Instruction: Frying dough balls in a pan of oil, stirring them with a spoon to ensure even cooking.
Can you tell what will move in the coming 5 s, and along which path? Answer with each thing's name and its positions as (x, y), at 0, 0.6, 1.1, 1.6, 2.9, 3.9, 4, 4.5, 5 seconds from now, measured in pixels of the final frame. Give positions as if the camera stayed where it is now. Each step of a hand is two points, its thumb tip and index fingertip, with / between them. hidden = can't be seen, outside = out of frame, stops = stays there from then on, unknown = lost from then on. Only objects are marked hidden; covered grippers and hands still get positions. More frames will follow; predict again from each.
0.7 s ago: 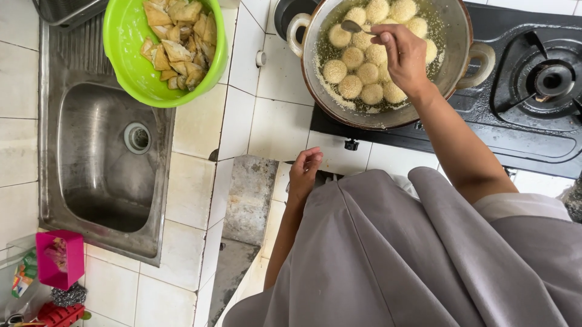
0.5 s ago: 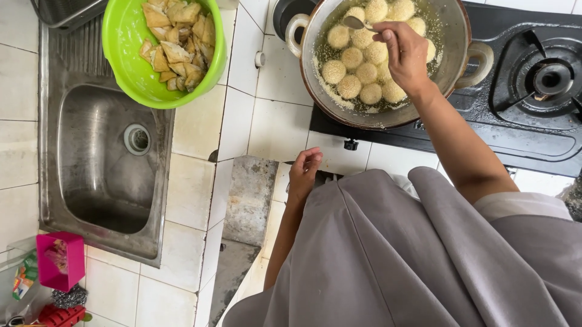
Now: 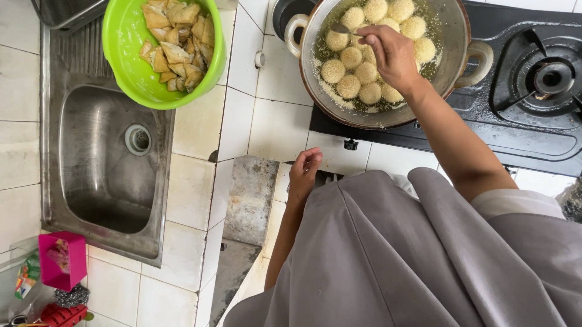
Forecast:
small metal spoon: (352, 33) (367, 39) (359, 40) (355, 34) (370, 26) (373, 56) (368, 62) (371, 57) (365, 68)
right hand: (370, 36)/(362, 31) (387, 35)/(378, 34) (378, 38)/(370, 36) (378, 37)/(369, 33) (401, 29)/(389, 27) (395, 78)/(384, 70) (391, 77)/(382, 70) (395, 73)/(384, 66) (391, 77)/(380, 73)

